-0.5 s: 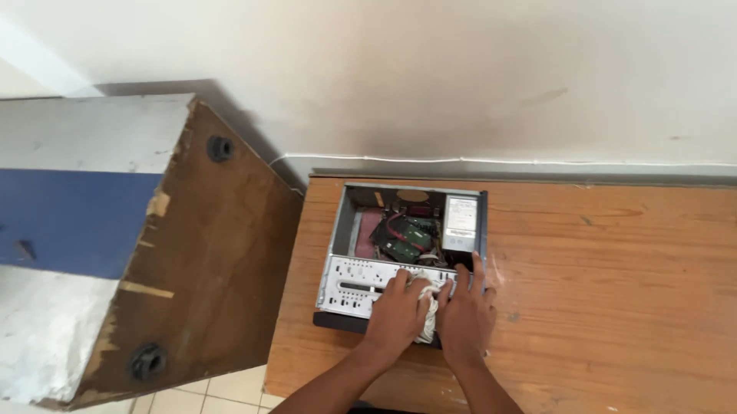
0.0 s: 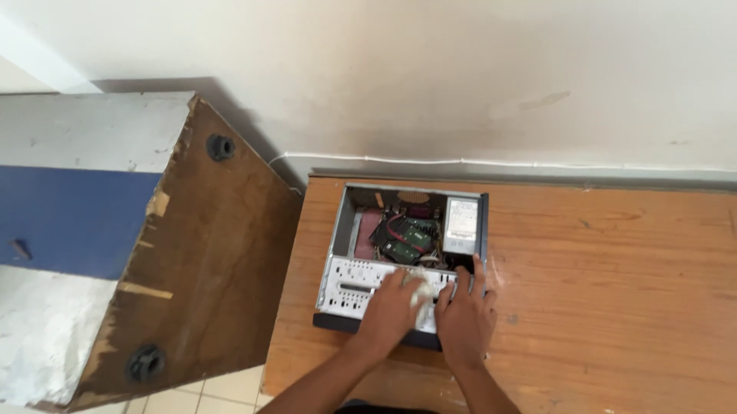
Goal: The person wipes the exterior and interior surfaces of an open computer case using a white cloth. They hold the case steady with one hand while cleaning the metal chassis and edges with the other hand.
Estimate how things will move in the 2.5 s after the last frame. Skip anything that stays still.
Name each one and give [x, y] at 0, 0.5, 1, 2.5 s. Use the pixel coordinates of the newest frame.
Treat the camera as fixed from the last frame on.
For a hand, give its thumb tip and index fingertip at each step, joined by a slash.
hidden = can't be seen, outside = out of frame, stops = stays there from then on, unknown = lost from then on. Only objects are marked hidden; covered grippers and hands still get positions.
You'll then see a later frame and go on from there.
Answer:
white cloth: [421, 296] [427, 300] [405, 266] [366, 261]
left hand: [425, 296]/[421, 279] [426, 314]/[431, 296] [391, 293]/[411, 271] [363, 292]/[380, 270]

